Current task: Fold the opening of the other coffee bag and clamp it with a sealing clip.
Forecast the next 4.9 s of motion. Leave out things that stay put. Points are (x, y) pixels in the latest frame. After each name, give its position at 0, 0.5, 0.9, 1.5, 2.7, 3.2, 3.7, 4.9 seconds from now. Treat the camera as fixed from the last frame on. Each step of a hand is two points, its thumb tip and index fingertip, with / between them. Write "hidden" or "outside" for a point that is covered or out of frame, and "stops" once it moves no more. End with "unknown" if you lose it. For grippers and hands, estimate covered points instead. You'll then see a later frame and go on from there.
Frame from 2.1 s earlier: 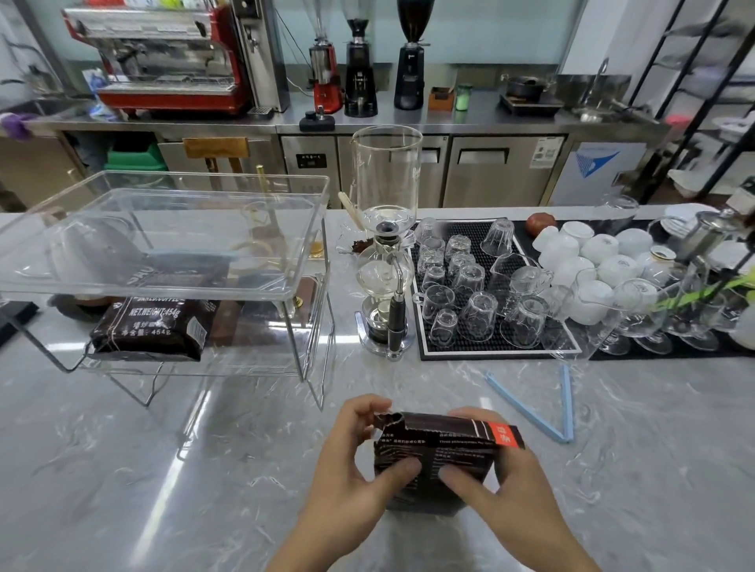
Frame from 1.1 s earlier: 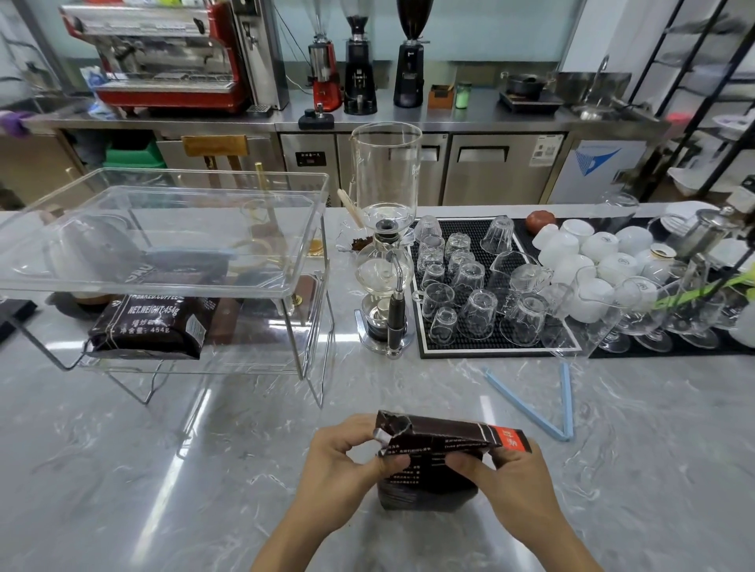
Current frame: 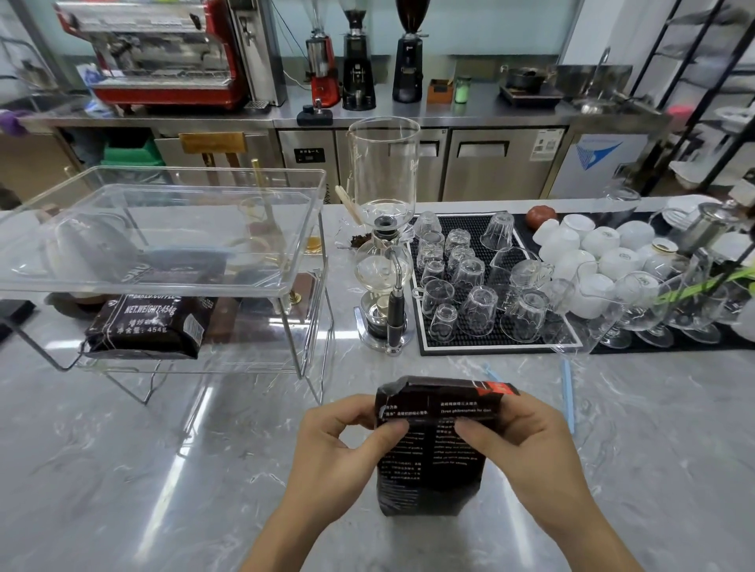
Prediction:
dark brown coffee bag: (433, 448) (435, 450) (434, 450) (434, 450) (433, 455) (432, 472) (430, 470) (432, 458)
left hand: (402, 425)/(403, 414) (393, 412)/(391, 417) (402, 454)/(400, 434) (388, 441)/(374, 415) (391, 443)/(389, 421) (395, 446)/(391, 446) (425, 441)/(417, 452) (418, 423)/(423, 416)
right hand: (458, 423)/(454, 396) (466, 417)/(462, 393) (452, 456)/(450, 428) (484, 448)/(489, 417) (476, 441)/(476, 421) (473, 447)/(468, 436) (435, 438)/(443, 452) (456, 415)/(445, 413)

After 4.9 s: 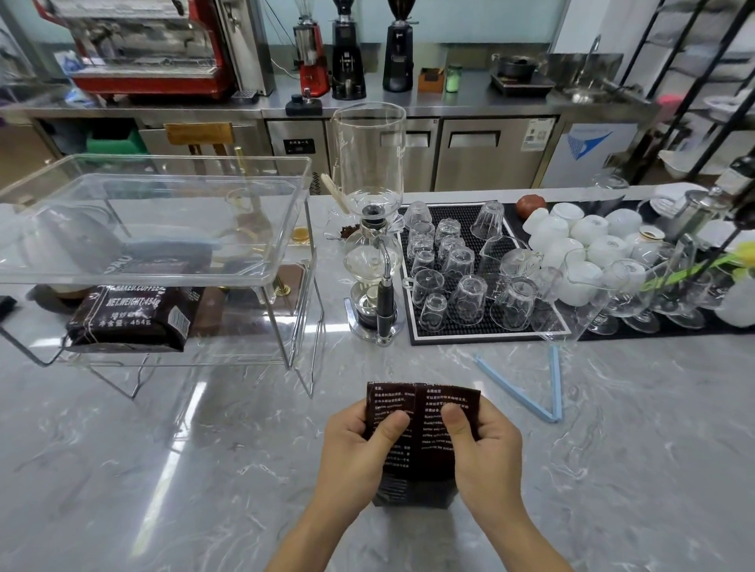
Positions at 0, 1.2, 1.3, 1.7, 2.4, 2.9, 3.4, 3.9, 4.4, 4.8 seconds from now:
dark brown coffee bag: (420, 445) (421, 427) (421, 425) (429, 419) (429, 423) (428, 423) (427, 423) (451, 435) (475, 444) (484, 449)
light blue sealing clip: (534, 395) (534, 395) (534, 395) (534, 395) (540, 392) (533, 386) (543, 388) (483, 413) (492, 420) (484, 435)
left hand: (406, 411)/(411, 404) (415, 394)/(416, 381) (414, 391)/(416, 377) (422, 384)/(421, 373) (420, 391)/(417, 378) (420, 388)/(415, 380) (419, 387)/(417, 379) (441, 397)/(441, 394) (464, 409)/(463, 405) (481, 426)/(470, 411)
right hand: (444, 402)/(433, 400) (439, 388)/(438, 377) (485, 386)/(472, 378) (544, 422)/(549, 406) (540, 425)/(544, 419) (549, 423)/(551, 416) (584, 425)/(577, 414) (532, 430)/(534, 422) (534, 426)/(535, 398) (521, 434)/(525, 407)

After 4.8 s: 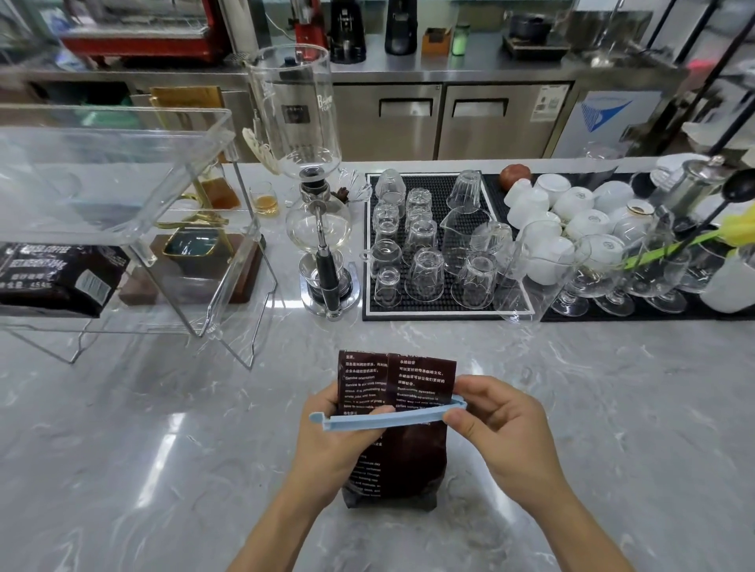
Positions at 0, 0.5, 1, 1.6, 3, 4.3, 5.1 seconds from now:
dark brown coffee bag: (395, 430) (399, 431) (396, 430) (397, 432) (397, 436) (394, 449) (402, 457)
left hand: (393, 407)/(389, 390) (404, 421)/(360, 373) (402, 421)/(368, 382) (377, 401)/(371, 389) (354, 407)/(343, 393) (366, 417)/(357, 406) (385, 417)/(369, 407)
right hand: (444, 416)/(445, 388) (435, 409)/(436, 375) (431, 408)/(426, 380) (430, 412)/(423, 381) (433, 411)/(424, 390) (417, 424)/(410, 393) (398, 421)/(396, 407)

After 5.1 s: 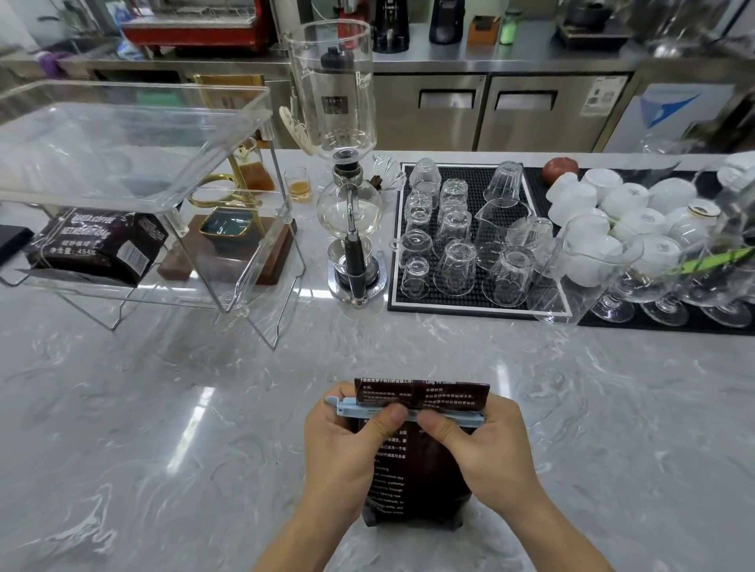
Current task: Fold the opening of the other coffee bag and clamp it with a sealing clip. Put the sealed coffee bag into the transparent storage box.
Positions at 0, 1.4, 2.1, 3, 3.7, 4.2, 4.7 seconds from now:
dark brown coffee bag: (419, 451) (428, 417) (421, 409) (384, 419) (197, 428) (98, 389) (97, 321)
light blue sealing clip: (407, 414) (422, 388) (414, 378) (374, 376) (188, 375) (93, 329) (87, 255)
left hand: (404, 407)/(388, 396) (411, 384)/(411, 372) (418, 409)/(414, 384) (379, 419)/(375, 406) (178, 427)/(201, 407) (54, 372)/(108, 366) (71, 413)/(46, 277)
right hand: (416, 413)/(416, 398) (438, 393)/(437, 376) (427, 410)/(430, 379) (389, 413)/(389, 392) (189, 432)/(203, 396) unknown

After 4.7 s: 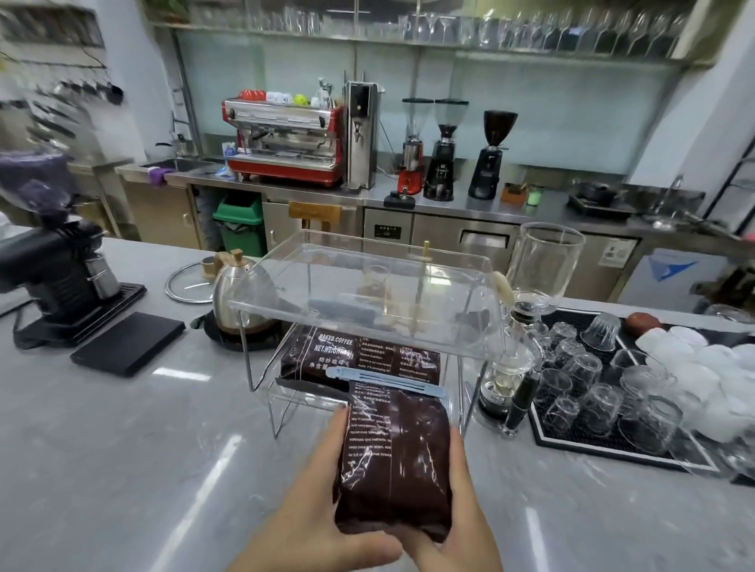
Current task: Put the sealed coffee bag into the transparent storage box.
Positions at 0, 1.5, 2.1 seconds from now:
dark brown coffee bag: (396, 442) (408, 367) (406, 360)
light blue sealing clip: (389, 381) (413, 330) (417, 334)
left hand: (404, 539)/(376, 400) (400, 398)/(407, 345) (402, 410)/(408, 350)
right hand: (407, 550)/(466, 435) (408, 388)/(412, 340) (408, 400)/(423, 345)

